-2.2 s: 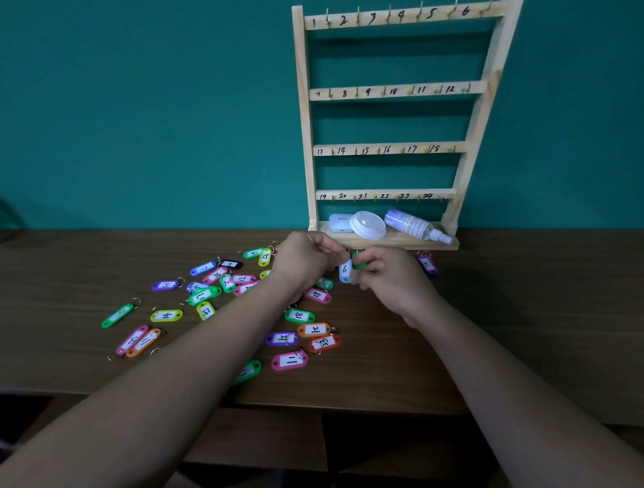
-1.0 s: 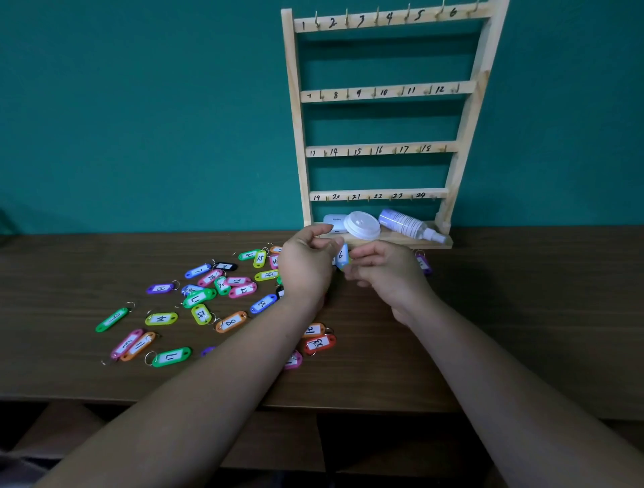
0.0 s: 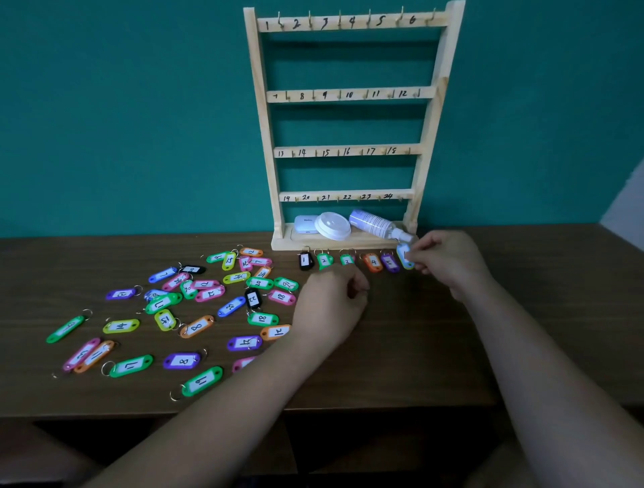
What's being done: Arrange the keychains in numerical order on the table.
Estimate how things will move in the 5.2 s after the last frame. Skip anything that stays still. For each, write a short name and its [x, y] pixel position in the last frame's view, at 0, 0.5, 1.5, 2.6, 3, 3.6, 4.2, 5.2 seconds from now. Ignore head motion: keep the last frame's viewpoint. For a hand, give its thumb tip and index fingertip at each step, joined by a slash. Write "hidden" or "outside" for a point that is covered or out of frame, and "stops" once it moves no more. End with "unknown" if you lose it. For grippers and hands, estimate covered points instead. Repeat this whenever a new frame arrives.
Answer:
blue keychain 7: [162, 275] [162, 275] [162, 275] [162, 275] [164, 274] [167, 272] [166, 262] [279, 273]
left hand: [359, 291]/[364, 289] [363, 302]/[366, 298] [203, 304]/[208, 298] [188, 306]/[189, 306] [160, 291]/[164, 287] [166, 273]/[158, 265] [164, 256]/[161, 256] [276, 270]/[272, 274]
right hand: [408, 255]/[410, 249] [419, 259]/[419, 255] [301, 279]/[299, 278] [254, 259]/[259, 256] [255, 254]/[251, 256] [247, 260]/[252, 255] [254, 264]/[256, 261] [288, 273]/[289, 268]

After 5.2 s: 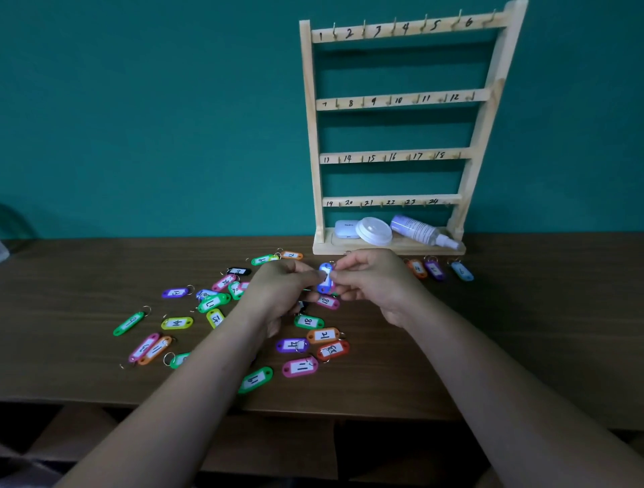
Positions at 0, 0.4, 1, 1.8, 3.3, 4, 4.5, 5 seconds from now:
blue keychain 7: [325, 278] [360, 276] [356, 293] [348, 290] stops
left hand: [321, 274]/[317, 278] [361, 274]/[348, 273] [353, 286]/[346, 288] [313, 269]/[307, 275] [228, 294]/[231, 292] [179, 304]/[186, 298] [186, 337]/[183, 345] [193, 328]/[191, 339]
right hand: [333, 277]/[334, 273] [370, 272]/[374, 270] [362, 292]/[364, 288] [361, 276]/[359, 275] [318, 306]/[311, 304] [317, 309]/[310, 307] [306, 314]/[296, 307] [306, 316]/[299, 311]

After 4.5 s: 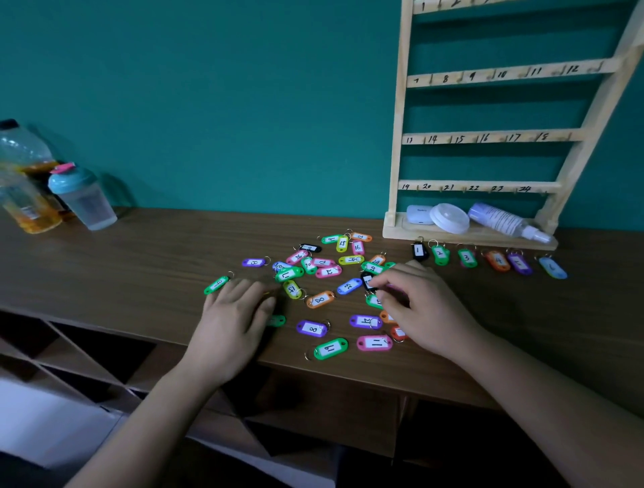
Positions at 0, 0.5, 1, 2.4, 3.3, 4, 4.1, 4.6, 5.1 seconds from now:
purple keychain 8: [312, 328] [312, 328] [312, 328] [312, 328] [319, 317] [369, 282] [372, 278] [370, 282] [395, 279]
orange keychain 8: [320, 299] [320, 299] [320, 299] [320, 299] [320, 299] [320, 299] [324, 300] [330, 295] [349, 276]
left hand: [270, 302]/[266, 309] [276, 294]/[272, 304] [264, 294]/[259, 301] [295, 323]/[293, 286] [313, 315]/[307, 311] [317, 283]/[309, 280] [324, 291]/[311, 286] [329, 291]/[317, 287] [348, 273]/[335, 280]
right hand: [381, 294]/[371, 286] [379, 296]/[372, 290] [383, 291]/[376, 286] [351, 297]/[349, 280] [359, 298]/[363, 292] [371, 287]/[372, 284] [375, 282]/[376, 279] [373, 287]/[373, 281] [397, 280]/[397, 275]

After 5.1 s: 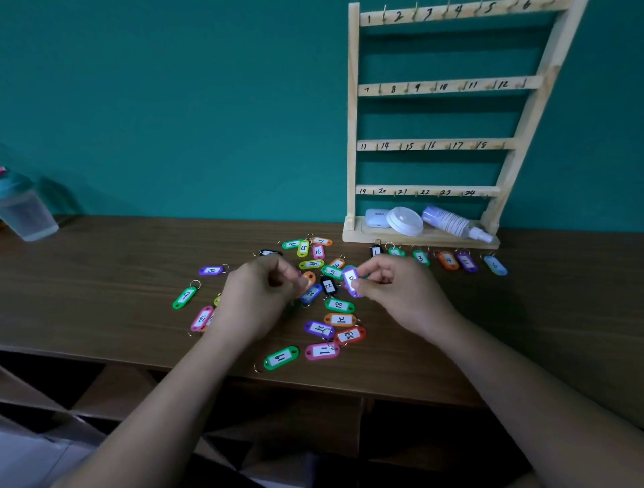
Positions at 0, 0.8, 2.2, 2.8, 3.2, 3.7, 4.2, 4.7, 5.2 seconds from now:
purple keychain 8: [352, 282] [418, 279] [409, 284] stops
orange keychain 8: [307, 281] [387, 258] [413, 271] [405, 279] stops
green keychain 19: [281, 357] [281, 357] [281, 357] [281, 357] [281, 357] [282, 358] [288, 338] stops
left hand: [306, 278]/[294, 285] [385, 251]/[376, 251] [389, 237]/[382, 240] [328, 251]/[329, 256] [301, 267]/[302, 268] [289, 349]/[291, 311] [289, 337]/[285, 304] [256, 297]/[252, 267] [269, 285]/[260, 259]
right hand: [354, 283]/[355, 277] [415, 272]/[417, 270] [411, 260]/[412, 264] [408, 268]/[415, 276] [372, 278]/[376, 283] [336, 324]/[336, 310] [320, 317]/[324, 298] [327, 311]/[320, 295] [338, 291]/[335, 276]

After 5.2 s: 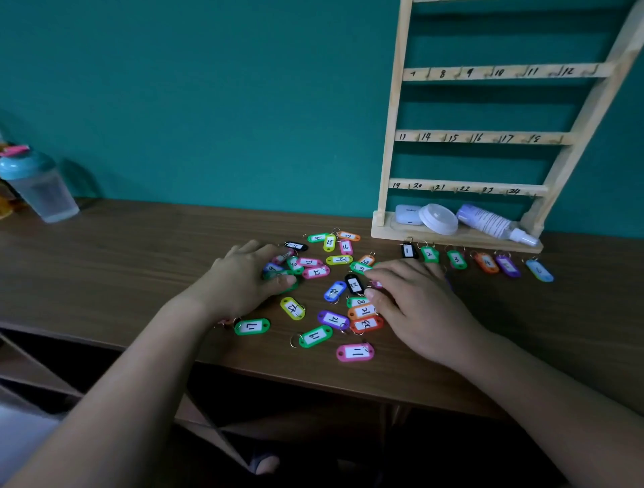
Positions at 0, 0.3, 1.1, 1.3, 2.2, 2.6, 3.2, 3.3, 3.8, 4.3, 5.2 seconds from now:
blue keychain 9: hidden hidden hidden hidden [273, 267] [273, 267] [273, 267] [273, 267] [273, 267] [273, 267] [323, 271]
purple keychain 13: [243, 261] [243, 261] [243, 261] hidden hidden hidden hidden hidden [252, 264] [264, 271] [289, 285]
left hand: [296, 279]/[286, 252] [319, 295]/[322, 265] [337, 254]/[333, 243] [308, 242]/[314, 229] [285, 235]/[268, 243] [287, 234]/[283, 240] [273, 240]/[274, 238] [262, 249]/[266, 246] [242, 264]/[249, 263] [262, 265]/[262, 263] [312, 260]/[306, 260]
right hand: [371, 289]/[366, 273] [358, 297]/[354, 276] [353, 292]/[353, 272] [361, 286]/[357, 267] [363, 291]/[356, 283] [366, 290]/[359, 281] [366, 292]/[359, 283] [365, 294]/[358, 285] [352, 293]/[349, 285] [337, 293]/[333, 284] [333, 275]/[331, 262]

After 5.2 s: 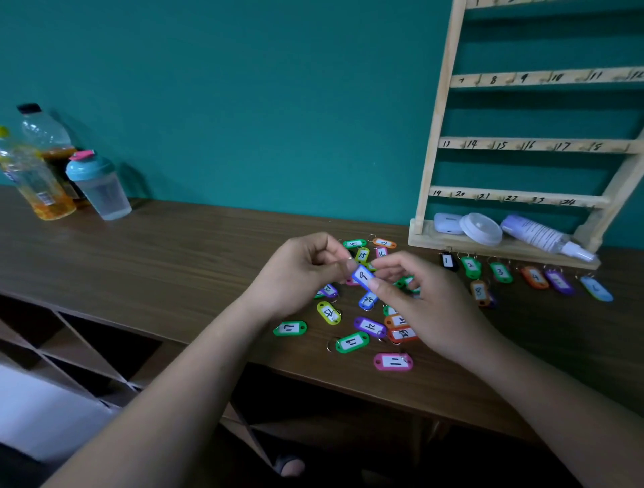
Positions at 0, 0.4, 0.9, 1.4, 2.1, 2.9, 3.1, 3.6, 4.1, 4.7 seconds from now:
blue keychain 9: [364, 278] [386, 289] [392, 297] [396, 297] [396, 300] [414, 286] [427, 275] [460, 299] [487, 301] [507, 288]
green keychain 9: [263, 290] [263, 290] [263, 290] [263, 290] [266, 282] [394, 290] [419, 287] [459, 294] [483, 292] [504, 277]
purple keychain 13: [327, 291] [327, 291] [338, 291] [347, 291] stops
left hand: [352, 266]/[345, 266] [322, 257]/[325, 255] [342, 285]/[324, 252] [274, 256]/[282, 242] [269, 292]/[271, 275] [389, 279]/[381, 271] [411, 275]/[402, 267] [456, 279]/[441, 266] [478, 279]/[459, 267] [491, 265]/[482, 264]
right hand: [373, 282]/[371, 269] [384, 285]/[383, 280] [392, 292]/[388, 286] [397, 292]/[395, 286] [395, 297]/[392, 290] [418, 288]/[420, 282] [429, 281]/[431, 277] [463, 292]/[463, 290] [484, 284]/[483, 277] [509, 270]/[507, 265]

